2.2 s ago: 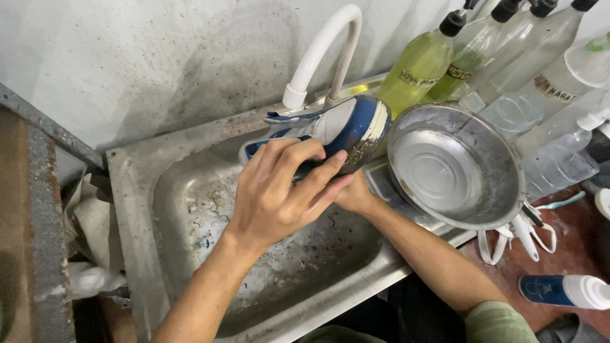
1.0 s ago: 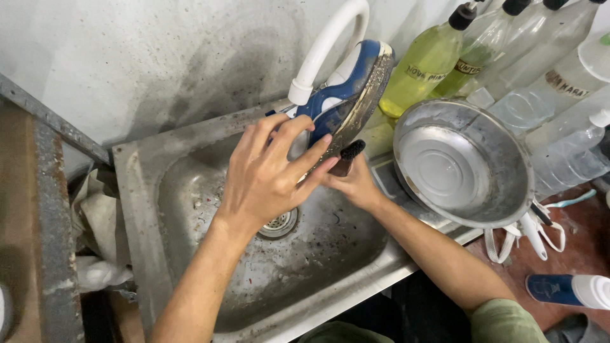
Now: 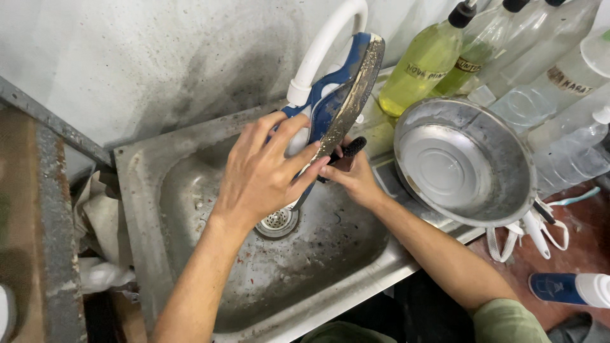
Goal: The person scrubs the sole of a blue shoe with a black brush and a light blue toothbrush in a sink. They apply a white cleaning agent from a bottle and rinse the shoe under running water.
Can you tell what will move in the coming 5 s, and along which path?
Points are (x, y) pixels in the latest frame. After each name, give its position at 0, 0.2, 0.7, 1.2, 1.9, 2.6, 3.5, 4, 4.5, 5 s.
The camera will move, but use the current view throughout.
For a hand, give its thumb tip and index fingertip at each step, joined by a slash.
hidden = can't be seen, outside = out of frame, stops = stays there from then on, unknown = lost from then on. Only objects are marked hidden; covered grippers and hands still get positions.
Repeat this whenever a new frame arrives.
blue and white sneaker: (330, 114) (327, 116) (311, 129) (284, 148) (262, 160) (256, 191) (282, 219) (285, 221) (283, 213) (280, 212)
black brush: (349, 153) (347, 154) (341, 160) (331, 175) (325, 182) (349, 149) (324, 161) (310, 164) (320, 210) (303, 232)
left hand: (326, 161)/(314, 151) (325, 159)/(311, 155) (314, 150)/(314, 128) (266, 118)/(221, 82) (180, 107)/(219, 98) (205, 106)/(240, 109) (255, 122)/(285, 136) (263, 125)/(286, 129) stops
right hand: (321, 171)/(343, 163) (318, 171)/(331, 158) (308, 181)/(337, 167) (298, 200)/(328, 178) (299, 198)/(325, 179) (340, 164)/(349, 168) (334, 167)/(284, 172) (299, 198)/(288, 197) (309, 241)/(307, 238) (306, 248)/(296, 245)

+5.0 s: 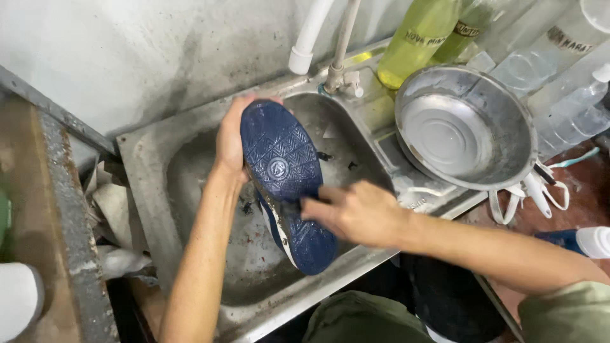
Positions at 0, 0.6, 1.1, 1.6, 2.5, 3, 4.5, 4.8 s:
blue and white sneaker: (286, 186) (289, 188) (291, 184) (306, 193) (324, 197) (324, 197) (309, 192) (308, 194)
black brush: (310, 202) (292, 159) (297, 228) (404, 161) (441, 94) (402, 50) (489, 164) (489, 164)
blue and white foam pump bottle: (579, 242) (579, 242) (579, 242) (579, 242) (579, 242) (579, 242) outside (356, 115)
left hand: (263, 97)/(286, 102) (265, 91)/(289, 98) (268, 92)/(296, 99) (285, 103)/(329, 116) (306, 95)/(352, 125) (299, 101)/(332, 121) (284, 93)/(307, 114) (281, 95)/(295, 114)
right hand: (314, 217)/(304, 216) (302, 173)/(306, 169) (306, 234)/(307, 232) (392, 170)/(388, 160) (410, 80)/(406, 77) (359, 59)/(362, 44) outside (355, 140)/(323, 94)

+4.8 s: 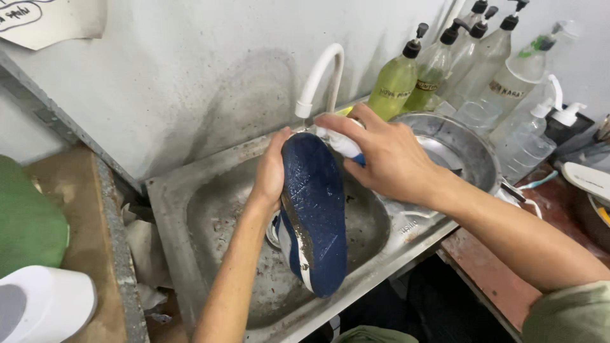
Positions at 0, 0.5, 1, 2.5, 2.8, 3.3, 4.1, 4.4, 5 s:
blue and white sneaker: (314, 212) (312, 212) (312, 214) (305, 203) (312, 201) (305, 207) (300, 210) (295, 214) (296, 214)
black brush: (456, 172) (456, 172) (456, 172) (456, 172) (456, 172) (434, 169) (407, 119) (338, 147) (335, 142)
blue and white foam pump bottle: (347, 141) (333, 135) (320, 134) (484, 195) (552, 222) stops
left hand: (288, 134)/(300, 147) (295, 131)/(304, 154) (295, 127)/(302, 153) (293, 120)/(300, 144) (299, 120)/(306, 141) (286, 126)/(297, 145) (275, 132)/(287, 148) (263, 138)/(273, 152) (266, 136)/(275, 154)
right hand: (349, 162)/(322, 128) (333, 166)/(315, 112) (337, 158)/(304, 129) (445, 209)/(468, 179) (526, 219)/(562, 206) (440, 176)/(433, 161) (409, 131)/(398, 130) (322, 148)/(315, 150) (323, 138)/(315, 147)

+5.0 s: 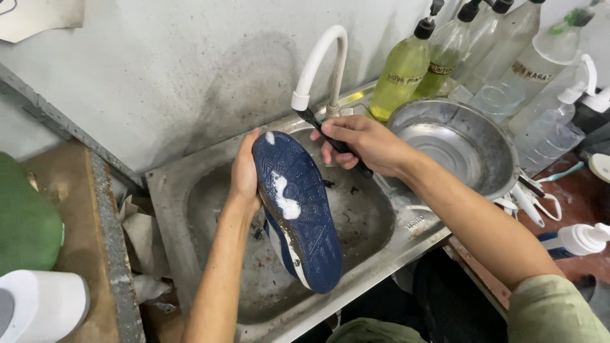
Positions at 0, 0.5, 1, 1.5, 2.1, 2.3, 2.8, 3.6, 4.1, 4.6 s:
blue and white sneaker: (296, 212) (303, 210) (309, 213) (307, 209) (304, 210) (305, 209) (298, 210) (296, 209) (298, 210) (301, 209)
black brush: (334, 142) (332, 117) (342, 102) (333, 111) (306, 156) (316, 128) (325, 178) (317, 174) (322, 165) (339, 139)
left hand: (264, 130)/(274, 148) (270, 122)/(294, 144) (275, 126)/(317, 140) (269, 126)/(303, 150) (265, 126)/(294, 151) (265, 129)/(293, 153) (267, 133)/(283, 145) (266, 135)/(285, 146) (264, 139)/(285, 151) (261, 140)/(283, 152)
right hand: (324, 133)/(315, 142) (322, 129)/(311, 126) (306, 133)/(308, 122) (303, 142)/(297, 141) (302, 175)/(290, 188) (301, 139)/(286, 152) (312, 209)/(312, 215) (306, 203)/(305, 210) (316, 191)/(306, 193) (317, 168)/(315, 168)

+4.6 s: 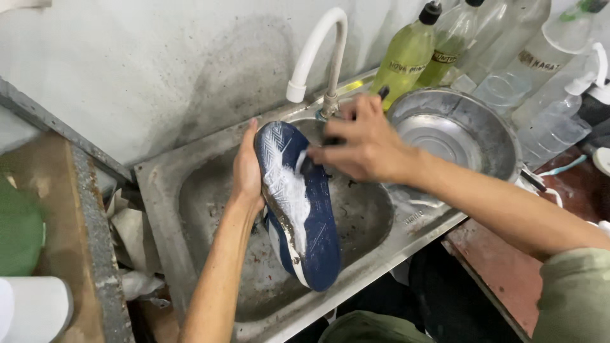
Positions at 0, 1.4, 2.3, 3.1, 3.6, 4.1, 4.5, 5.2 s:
black brush: (338, 135) (337, 112) (308, 137) (316, 190) (319, 160) (334, 162) (335, 207) (336, 177)
left hand: (257, 134)/(280, 146) (265, 124)/(294, 140) (265, 127)/(285, 129) (263, 119)/(275, 135) (262, 122)/(282, 136) (257, 134)/(277, 148) (254, 133)/(271, 146) (260, 133)/(276, 148)
right hand: (315, 165)/(313, 164) (310, 125)/(310, 122) (286, 170)/(285, 175) (304, 210)/(303, 217) (307, 191)/(311, 188) (320, 199)/(317, 198) (325, 234)/(323, 236) (322, 205)/(320, 204)

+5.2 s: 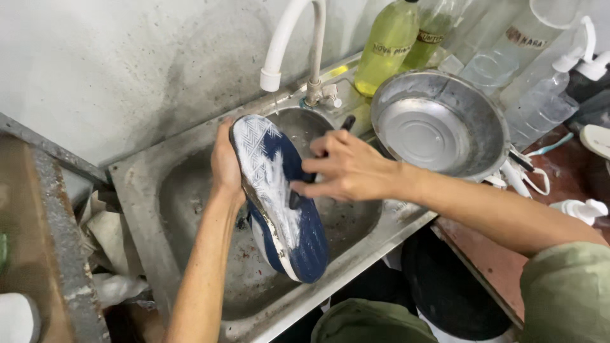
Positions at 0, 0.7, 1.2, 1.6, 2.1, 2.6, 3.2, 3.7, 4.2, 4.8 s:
blue and white sneaker: (279, 198) (274, 198) (287, 171) (288, 161) (290, 162) (285, 164) (233, 136) (271, 155) (274, 151) (279, 148)
black brush: (319, 164) (332, 147) (333, 115) (301, 140) (291, 121) (297, 141) (326, 167) (307, 105) (315, 93) (306, 139)
left hand: (237, 121)/(256, 136) (229, 119)/(248, 132) (245, 98)/(267, 108) (240, 107)/(265, 109) (253, 104)/(271, 107) (245, 109)/(267, 112) (136, 130)/(175, 106) (246, 126)/(232, 112) (235, 110)/(220, 104) (238, 104)/(234, 99)
right hand: (305, 194)/(304, 194) (319, 164)/(317, 164) (321, 120)/(318, 117) (299, 152)/(300, 152) (296, 131)/(296, 132) (297, 153)/(303, 155) (300, 119)/(299, 143) (266, 141)/(285, 98) (309, 99)/(317, 107) (310, 155)/(315, 156)

